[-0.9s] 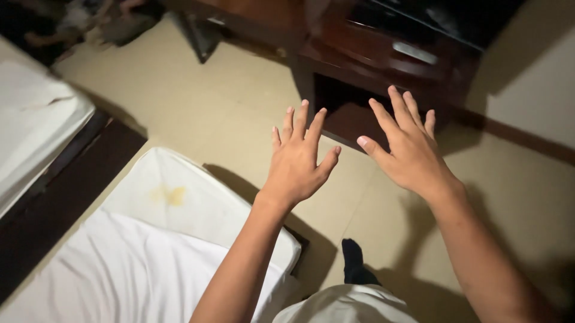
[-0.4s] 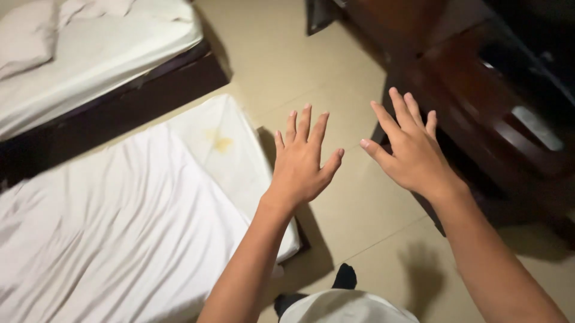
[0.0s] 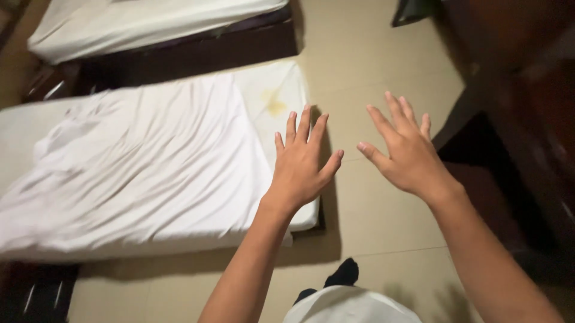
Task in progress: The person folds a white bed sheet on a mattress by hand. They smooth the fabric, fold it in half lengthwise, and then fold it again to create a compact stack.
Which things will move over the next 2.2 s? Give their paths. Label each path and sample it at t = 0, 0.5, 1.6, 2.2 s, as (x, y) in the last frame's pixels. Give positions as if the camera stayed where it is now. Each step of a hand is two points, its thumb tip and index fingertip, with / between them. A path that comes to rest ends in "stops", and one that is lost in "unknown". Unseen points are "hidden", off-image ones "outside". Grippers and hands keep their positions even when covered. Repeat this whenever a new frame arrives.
left hand: (340, 154)/(322, 115) (318, 182)/(288, 148) (321, 157)/(295, 124) (315, 123)/(293, 93)
right hand: (360, 147)/(370, 107) (330, 165)/(323, 124) (328, 146)/(320, 106) (321, 118)/(316, 81)

